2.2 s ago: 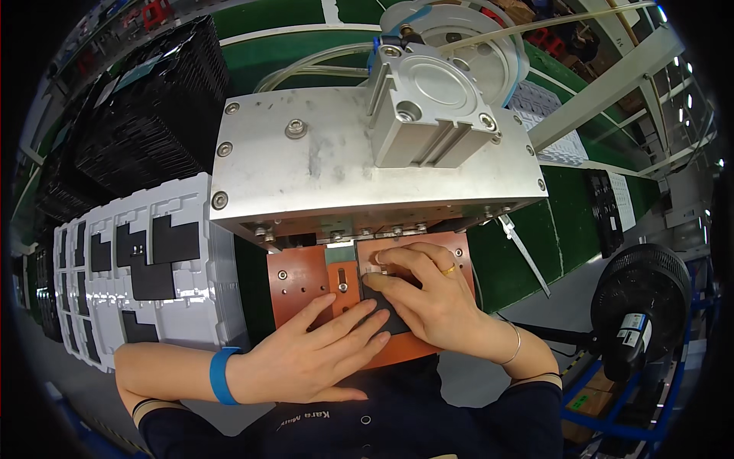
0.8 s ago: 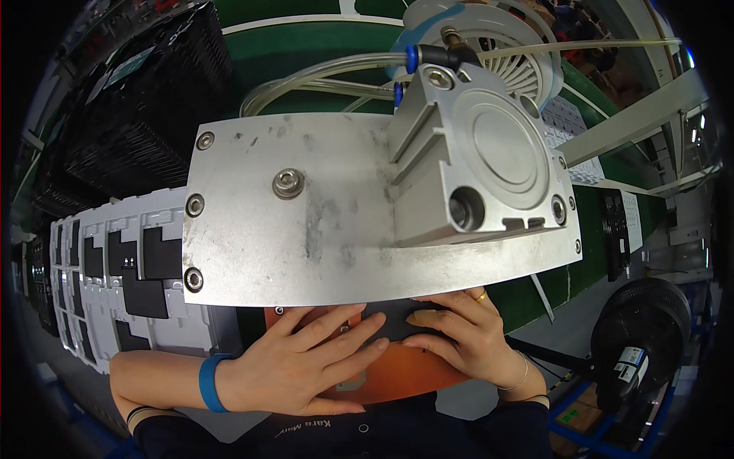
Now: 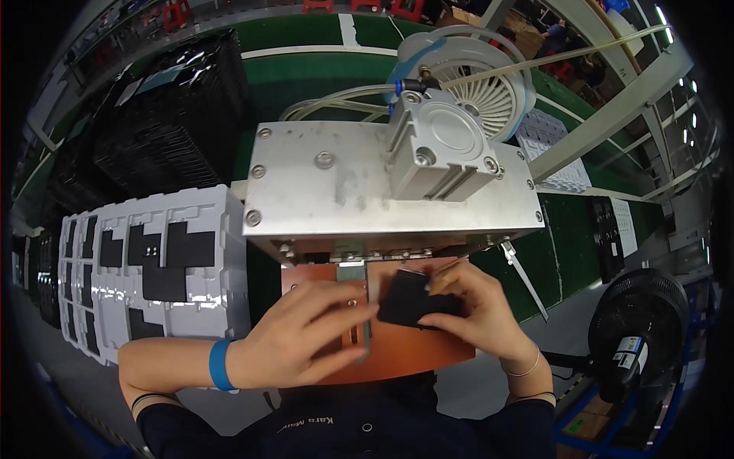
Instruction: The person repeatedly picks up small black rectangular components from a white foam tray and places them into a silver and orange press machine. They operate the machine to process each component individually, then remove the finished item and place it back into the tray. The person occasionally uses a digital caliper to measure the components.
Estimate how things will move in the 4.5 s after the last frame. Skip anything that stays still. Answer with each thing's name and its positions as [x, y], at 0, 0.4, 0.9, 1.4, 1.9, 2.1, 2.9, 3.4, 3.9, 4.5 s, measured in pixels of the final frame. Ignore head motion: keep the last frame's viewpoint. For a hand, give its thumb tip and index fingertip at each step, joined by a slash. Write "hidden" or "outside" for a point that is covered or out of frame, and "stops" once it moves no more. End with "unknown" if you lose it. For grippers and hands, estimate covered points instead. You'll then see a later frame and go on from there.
black rectangular component: [415, 301] [215, 319] [126, 315] [114, 322] stops
black rectangular component: [164, 282] [167, 277] [169, 272] [354, 311] [398, 323] [395, 326] [395, 324] [397, 322] [394, 294] [398, 307]
left hand: [361, 355]/[375, 306] [180, 311]/[170, 271] [118, 314]/[109, 300] [121, 334]/[106, 308] [358, 391]/[380, 349] [366, 394]/[385, 349] [362, 392]/[382, 349] [362, 396]/[382, 348] [363, 376]/[379, 323] [361, 380]/[380, 331]
right hand: [425, 321]/[432, 296] [289, 351]/[279, 302] [191, 290]/[177, 267] [379, 342]/[367, 312] [403, 308]/[397, 292] [405, 313]/[389, 291] [407, 307]/[392, 290] [413, 354]/[414, 324] [408, 327]/[410, 299] [410, 332]/[411, 305]

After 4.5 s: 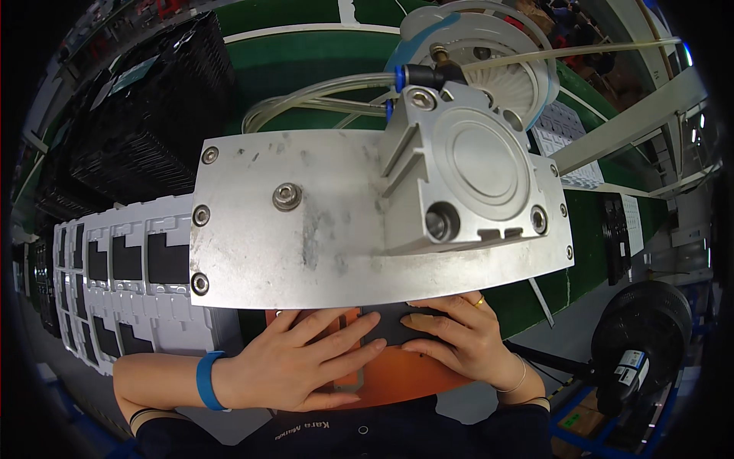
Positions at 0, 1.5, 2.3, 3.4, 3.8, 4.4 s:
black rectangular component: [105, 336] [105, 336] [105, 336] [89, 379] [61, 343] [64, 349]
black rectangular component: [396, 322] [382, 348] [188, 345] [143, 320] [87, 351] [90, 337]
white compartment tray: [143, 294] [143, 294] [163, 271] [108, 298] [78, 285] [78, 287]
left hand: [355, 400]/[375, 350] [334, 376]/[327, 348] [105, 307]/[100, 306] [62, 339]/[69, 322] [72, 346]/[75, 333] [103, 346]/[94, 333]
right hand: [408, 350]/[410, 323] [395, 374]/[408, 346] [261, 398]/[218, 381] [250, 408]/[226, 399] [251, 406]/[230, 396] [257, 403]/[238, 392]

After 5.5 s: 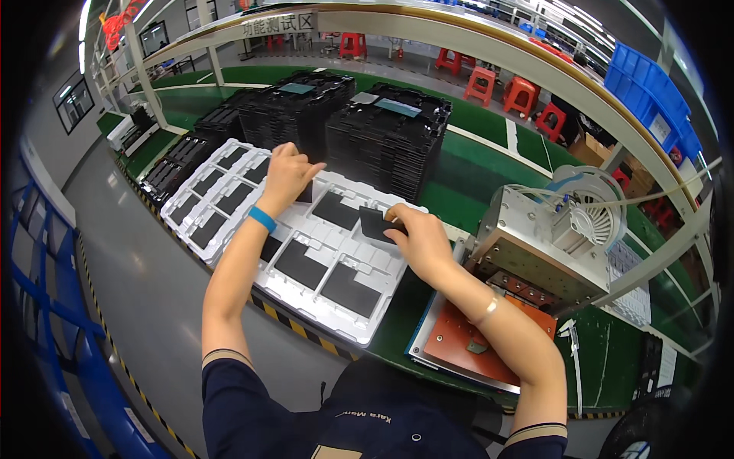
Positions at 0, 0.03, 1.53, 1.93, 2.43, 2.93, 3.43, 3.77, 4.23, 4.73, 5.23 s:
black rectangular component: [380, 226] [383, 228] [497, 340] [498, 339] [500, 340] [506, 323] [503, 331] [504, 330] [516, 320] [418, 253] [295, 198]
black rectangular component: [302, 189] [302, 190] [326, 241] [326, 241] [326, 241] [326, 241] [326, 241] [326, 241] [326, 241] [326, 241] [333, 232]
left hand: [322, 168]/[306, 173] [328, 172]/[311, 177] [452, 402]/[491, 360] [455, 400]/[491, 359] [452, 402]/[488, 359] [460, 383]/[486, 346] [462, 383]/[487, 347] [463, 382]/[487, 347] [471, 366]/[499, 332] [398, 249]/[401, 226] [287, 193]/[283, 176]
right hand: [388, 236]/[393, 219] [393, 243]/[398, 224] [501, 342]/[501, 322] [501, 340]/[501, 317] [492, 372]/[505, 350] [500, 352]/[512, 334] [498, 355]/[511, 341] [498, 354]/[511, 342] [509, 350]/[521, 334] [455, 311]/[466, 283] [337, 261]/[341, 240]

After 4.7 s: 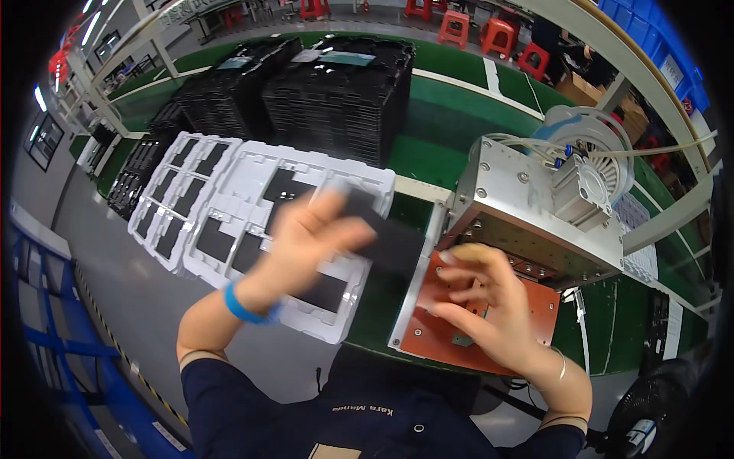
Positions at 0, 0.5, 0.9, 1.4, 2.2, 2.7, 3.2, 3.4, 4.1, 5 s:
black rectangular component: [381, 235] [253, 178] [252, 173] [244, 178] stops
black rectangular component: [281, 220] [292, 213] [297, 200] [505, 325] [494, 326] [496, 327] [500, 305] [499, 307] [496, 317] [476, 321]
left hand: [358, 232]/[360, 199] [244, 175]/[237, 157] [254, 179]/[256, 165] [318, 215]/[333, 184] [443, 389]/[482, 348] [442, 390]/[479, 349] [453, 375]/[482, 329] [454, 377]/[481, 333] [453, 376]/[481, 334] [462, 330]/[458, 308]
right hand: [435, 305]/[448, 268] [302, 244]/[303, 220] [323, 219]/[317, 213] [519, 332]/[519, 318] [500, 317]/[501, 293] [501, 348]/[518, 319] [500, 335]/[512, 311] [499, 337]/[510, 313] [498, 340]/[510, 317] [492, 337]/[511, 317]

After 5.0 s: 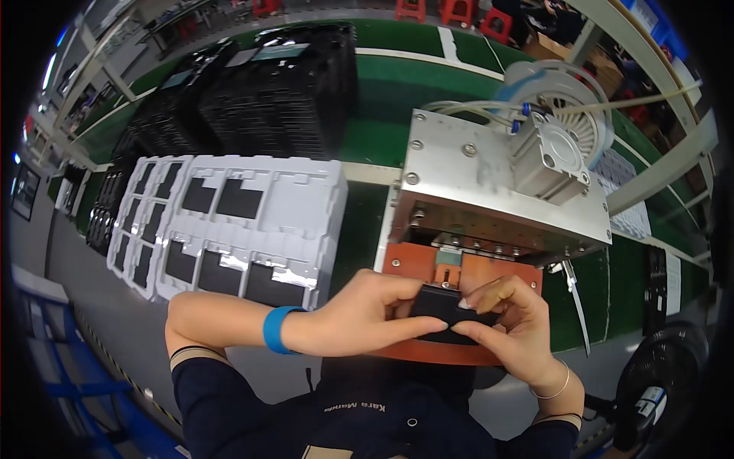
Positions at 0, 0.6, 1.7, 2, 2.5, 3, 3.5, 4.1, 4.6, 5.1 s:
black rectangular component: [445, 313] [290, 208] stops
black rectangular component: [239, 200] [239, 200] [237, 197] [219, 193] [491, 311] [472, 307] [467, 307] [469, 309] [472, 291] [470, 305]
black rectangular component: [219, 275] [219, 275] [231, 290] [223, 287] [302, 244] [288, 240] stops
left hand: [426, 327]/[422, 301] [249, 211]/[233, 196] [249, 272]/[228, 271] [234, 265]/[217, 268] [323, 213]/[306, 213] [428, 381]/[461, 327] [427, 385]/[457, 335] [421, 393]/[454, 334] [430, 373]/[455, 315] [429, 373]/[460, 319]
right hand: [463, 329]/[483, 305] [364, 300]/[355, 276] [246, 206]/[245, 185] [241, 190]/[236, 181] [499, 311]/[509, 301] [477, 297]/[475, 280] [475, 300]/[470, 274] [472, 343]/[484, 314] [474, 323]/[483, 297] [473, 325]/[481, 300]

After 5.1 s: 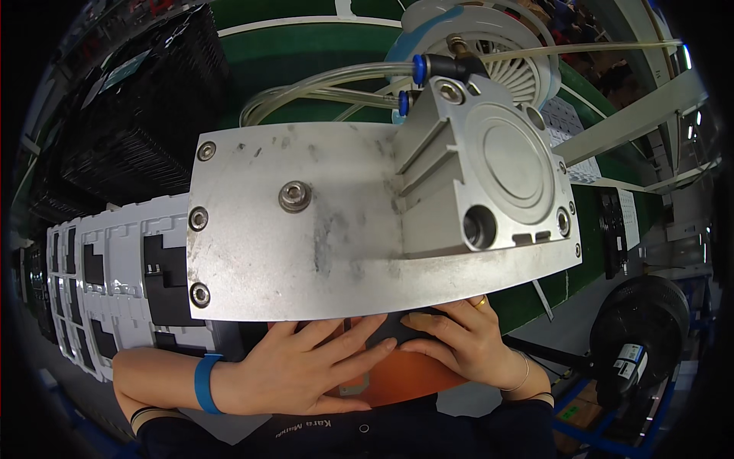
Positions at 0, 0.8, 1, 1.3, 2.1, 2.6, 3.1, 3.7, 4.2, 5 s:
black rectangular component: [396, 327] [406, 319] [404, 338] [142, 265] [133, 260] [123, 266] stops
black rectangular component: [171, 303] [171, 303] [171, 303] [171, 303] [254, 373] [405, 353] [394, 347] [400, 343] [396, 313] [398, 333]
left hand: [368, 409]/[387, 346] [366, 399]/[387, 343] [368, 378]/[366, 331] [144, 285]/[146, 262] [133, 270]/[128, 241] [352, 406]/[372, 364] [366, 412]/[382, 362] [366, 416]/[383, 361] [367, 404]/[376, 344] [365, 407]/[376, 352]
right hand: [405, 346]/[408, 322] [415, 344]/[423, 323] [414, 354]/[429, 325] [270, 366]/[246, 327] [314, 373]/[287, 356] [410, 337]/[406, 315] [400, 320]/[385, 299] [413, 365]/[415, 340] [408, 344]/[411, 316] [409, 353]/[410, 325]

